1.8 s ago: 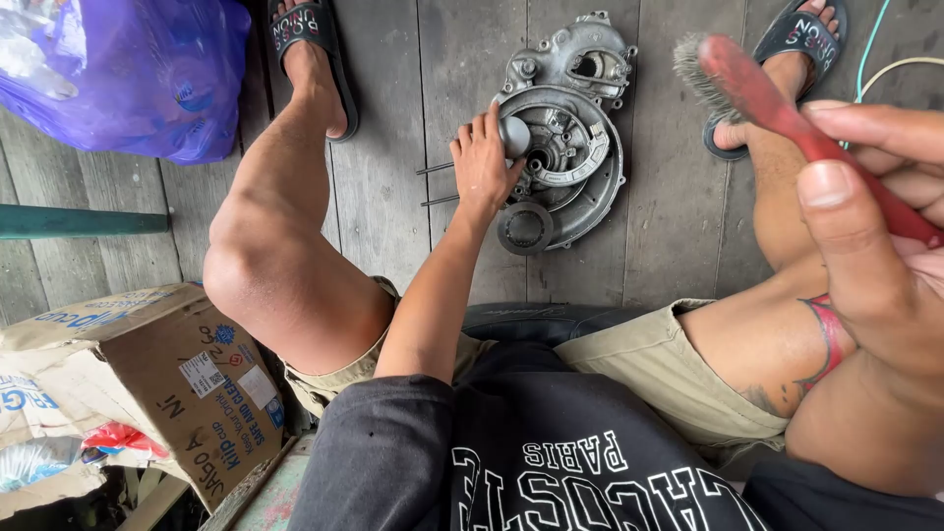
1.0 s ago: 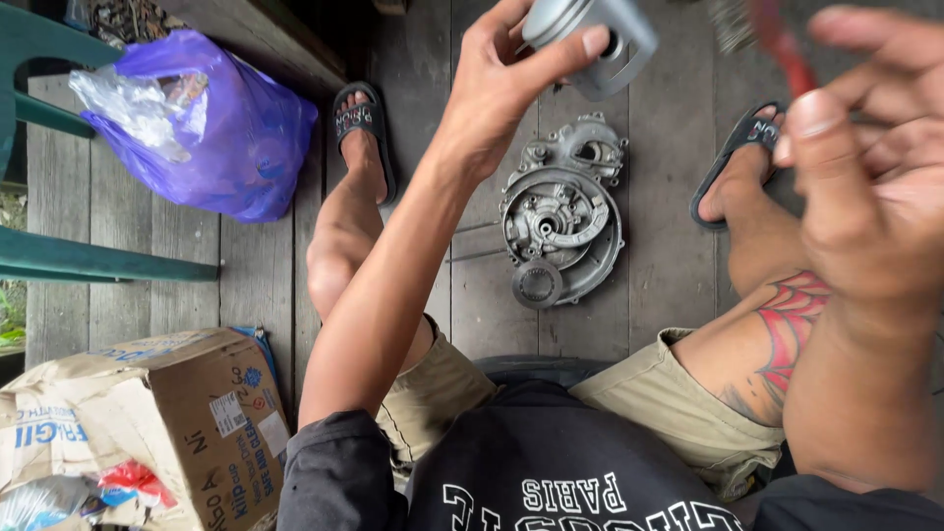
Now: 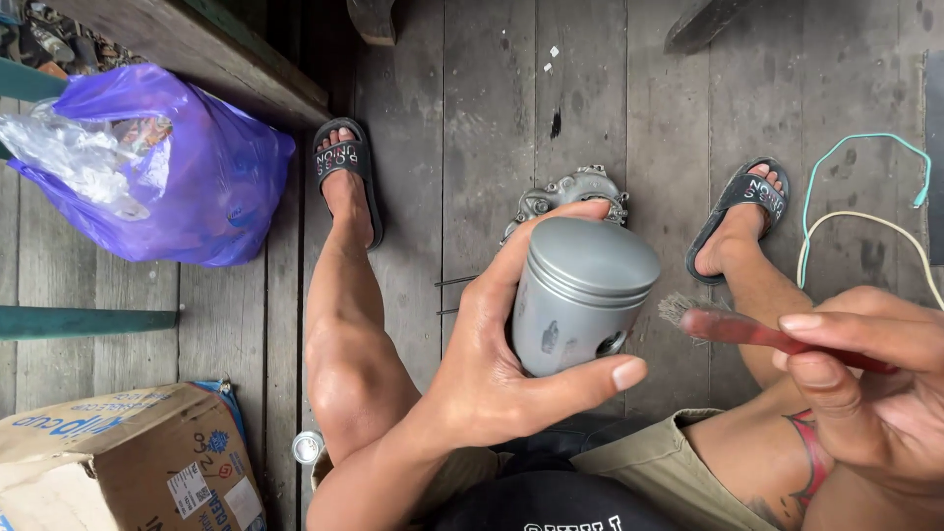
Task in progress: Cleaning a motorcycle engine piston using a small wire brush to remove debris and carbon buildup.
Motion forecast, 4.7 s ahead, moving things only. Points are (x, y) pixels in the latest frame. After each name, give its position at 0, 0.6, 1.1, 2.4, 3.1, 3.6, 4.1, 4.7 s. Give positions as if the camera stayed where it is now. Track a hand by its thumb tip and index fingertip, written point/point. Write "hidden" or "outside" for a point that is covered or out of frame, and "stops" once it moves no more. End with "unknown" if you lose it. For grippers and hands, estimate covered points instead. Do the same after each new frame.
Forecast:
silver engine piston: (581, 295) (593, 298) (604, 294) (610, 273) (598, 272) (584, 291) (589, 296) (633, 307)
small red-handled wire brush: (774, 338) (773, 313) (712, 324) (755, 287) (785, 286) (768, 308) (692, 353) (803, 320)
left hand: (628, 374)/(601, 212) (637, 358)/(590, 211) (628, 325)/(565, 220) (557, 290)/(601, 244) (557, 294)/(635, 246) (521, 283)/(642, 235) (530, 299)/(600, 267) (648, 392)/(633, 222)
right hand: (806, 360)/(805, 321) (775, 323)/(791, 305) (709, 325)/(725, 321) (762, 315)/(781, 282) (798, 320)/(818, 284) (775, 332)/(792, 301) (706, 372)/(699, 347) (809, 333)/(807, 294)

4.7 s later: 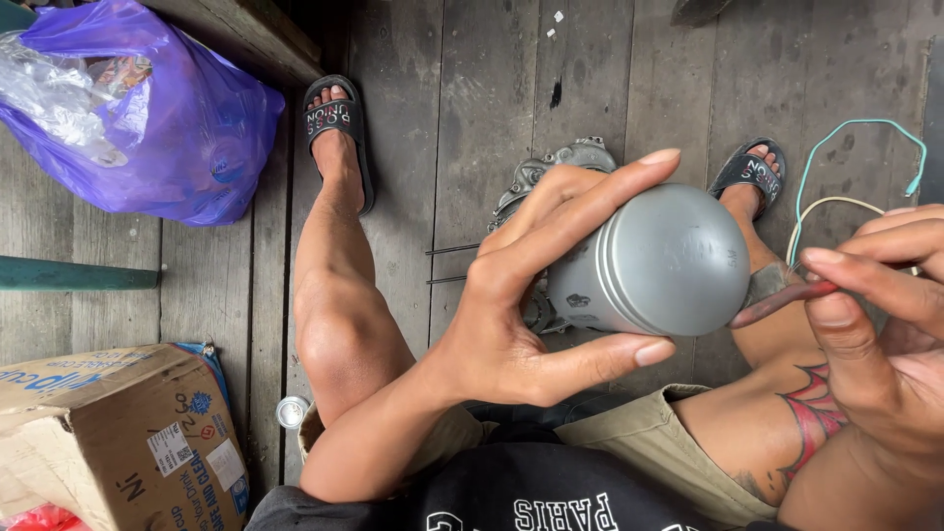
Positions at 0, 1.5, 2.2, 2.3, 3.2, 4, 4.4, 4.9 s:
silver engine piston: (652, 263) (641, 309) (648, 309) (653, 291) (635, 225) (651, 229) (645, 242) (633, 236)
small red-handled wire brush: (808, 289) (781, 343) (768, 348) (797, 305) (813, 274) (841, 291) (846, 261) (759, 274)
left hand: (661, 352)/(658, 170) (662, 413)/(696, 262) (666, 392)/(699, 269) (673, 378)/(701, 245) (575, 197)/(673, 206) (667, 317)/(642, 136) (639, 282)/(647, 178) (655, 285)/(653, 179)
right hand: (814, 302)/(814, 263) (778, 349)/(802, 310) (771, 366)/(779, 318) (814, 318)/(819, 271) (839, 285)/(839, 240) (869, 305)/(860, 249) (843, 280)/(845, 236) (763, 286)/(790, 248)

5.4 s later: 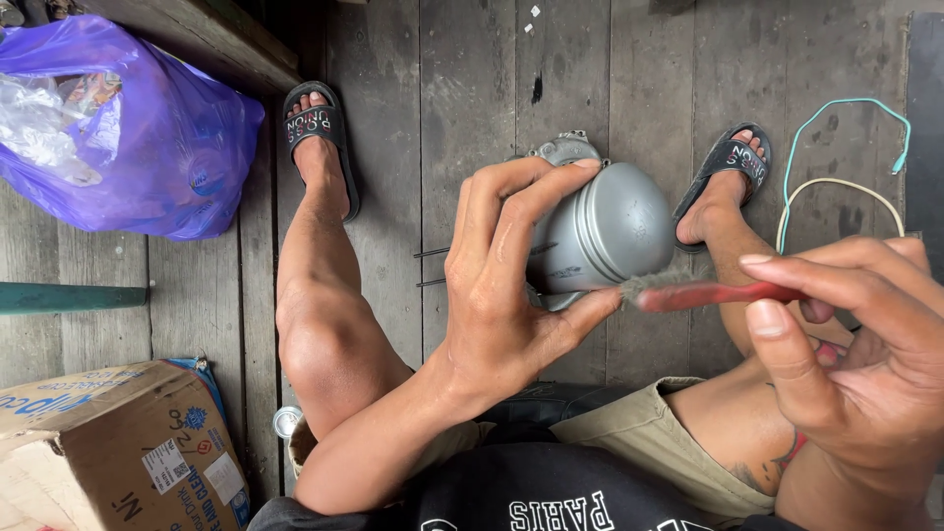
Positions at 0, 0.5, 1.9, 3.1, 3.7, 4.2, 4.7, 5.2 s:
silver engine piston: (602, 230) (617, 247) (625, 247) (623, 265) (599, 278) (602, 288) (611, 276) (602, 273)
small red-handled wire brush: (730, 294) (738, 261) (718, 281) (718, 276) (734, 277) (745, 286) (705, 283) (718, 284)
left hand: (625, 283)/(585, 170) (628, 274)/(621, 190) (631, 283)/(622, 191) (654, 315)/(626, 193) (614, 311)/(626, 215) (620, 334)/(637, 223) (644, 300)/(592, 183) (639, 314)/(605, 205)
right hand: (749, 313)/(758, 262) (758, 281)/(765, 238) (740, 302)/(743, 251) (736, 300)/(749, 259) (748, 300)/(763, 250) (760, 305)/(768, 254) (721, 300)/(729, 261) (727, 302)/(745, 253)

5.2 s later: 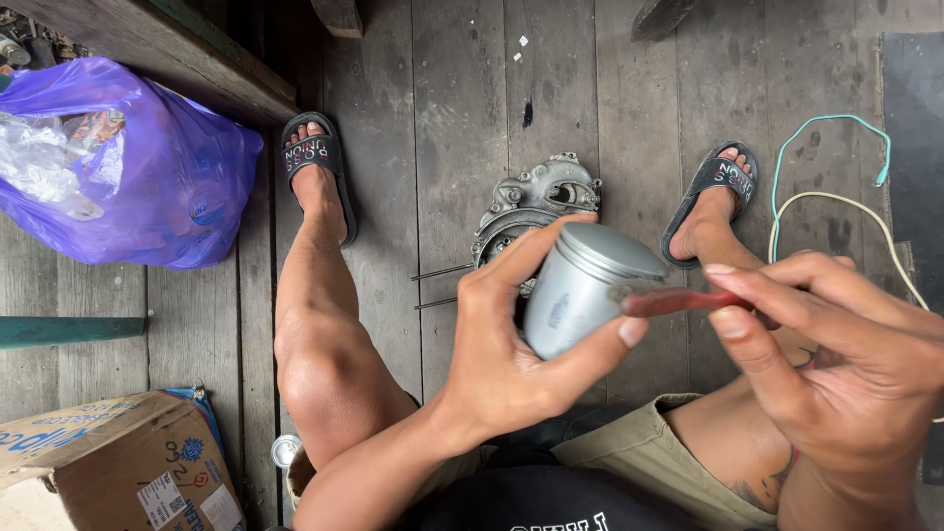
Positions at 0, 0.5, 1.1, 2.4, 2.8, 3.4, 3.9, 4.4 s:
silver engine piston: (590, 291) (570, 301) (590, 301) (603, 313) (602, 312) (605, 319) (605, 337) (623, 342)
small red-handled wire brush: (704, 299) (726, 292) (718, 303) (729, 330) (723, 344) (723, 354) (727, 378) (726, 371)
left hand: (626, 329)/(591, 226) (559, 335)/(605, 241) (626, 342)/(587, 221) (618, 331)/(638, 305) (622, 328)/(632, 300) (620, 350)/(640, 268) (601, 363)/(657, 298) (655, 377)/(625, 242)
right hand: (713, 317)/(727, 269) (736, 309)/(743, 260) (727, 320)/(737, 280) (702, 356)/(704, 274) (683, 351)/(695, 306) (688, 364)/(681, 293) (700, 399)/(679, 298) (696, 386)/(677, 303)

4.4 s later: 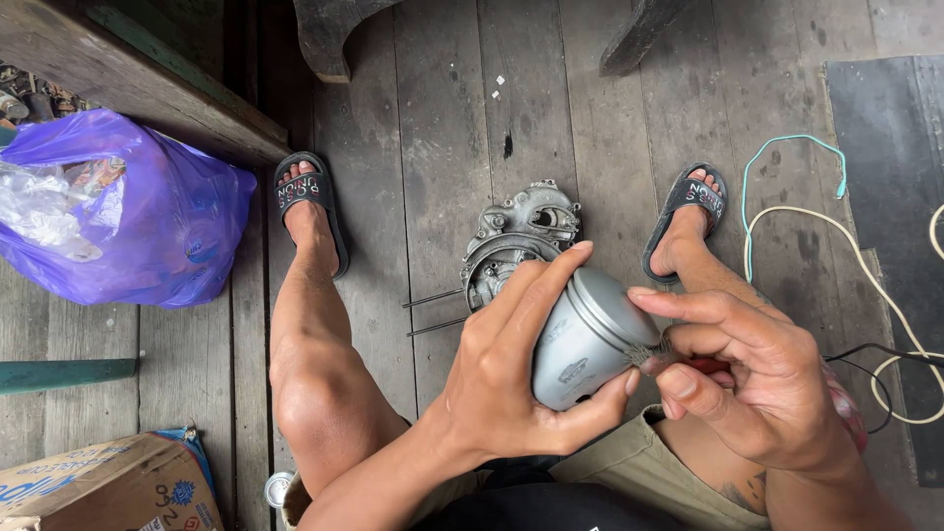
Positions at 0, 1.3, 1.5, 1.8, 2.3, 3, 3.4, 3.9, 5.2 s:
silver engine piston: (590, 339) (602, 342) (609, 332) (600, 326) (592, 341) (589, 348) (602, 337) (614, 324) (591, 308)
small red-handled wire brush: (690, 364) (692, 366) (688, 363) (693, 360) (701, 378) (708, 376) (710, 364) (697, 364) (721, 317)
left hand: (623, 371)/(584, 249) (627, 374)/(585, 255) (625, 347)/(583, 259) (618, 351)/(580, 263) (599, 376)/(612, 306) (547, 295)/(645, 348) (631, 382)/(595, 272) (621, 338)/(591, 272) (609, 343)/(582, 250)
right hand: (665, 381)/(642, 305) (664, 388)/(642, 315) (655, 375)/(641, 308) (661, 365)/(648, 298) (676, 405)/(659, 317) (681, 396)/(649, 318) (677, 379)/(660, 304) (661, 371)/(652, 295) (753, 311)/(695, 267)

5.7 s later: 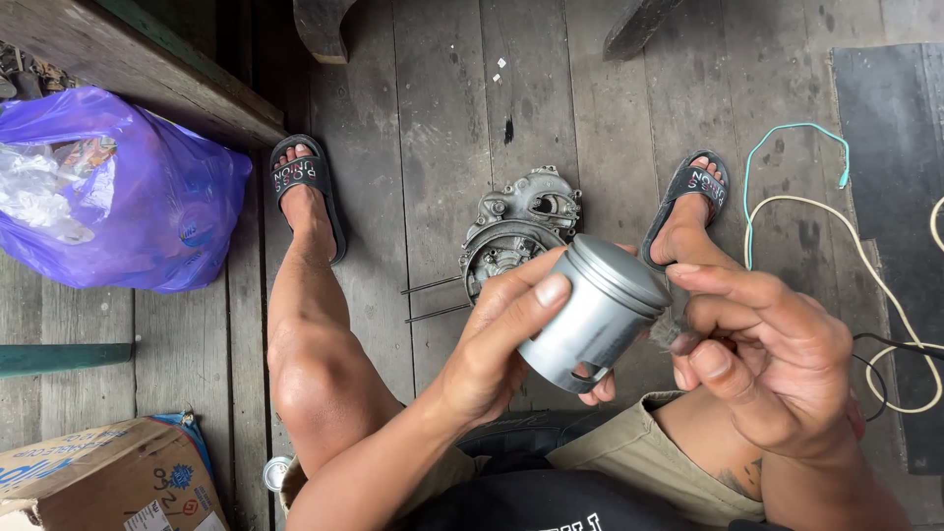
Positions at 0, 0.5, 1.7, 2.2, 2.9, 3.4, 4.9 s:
silver engine piston: (593, 313) (573, 323) (596, 306) (595, 333) (591, 321) (596, 297) (572, 393)
small red-handled wire brush: (690, 341) (693, 348) (684, 334) (712, 356) (713, 346) (683, 319) (706, 408)
left hand: (562, 288)/(626, 261) (537, 266)/(630, 311) (626, 331)/(567, 221) (572, 315)/(653, 307) (598, 353)/(627, 266) (627, 328)/(572, 217) (616, 439)/(597, 310)
right hand: (696, 352)/(682, 278) (683, 363)/(664, 304) (643, 342)/(631, 264) (695, 386)/(686, 327) (689, 366)/(676, 302) (664, 331)/(642, 261) (659, 405)/(643, 336)

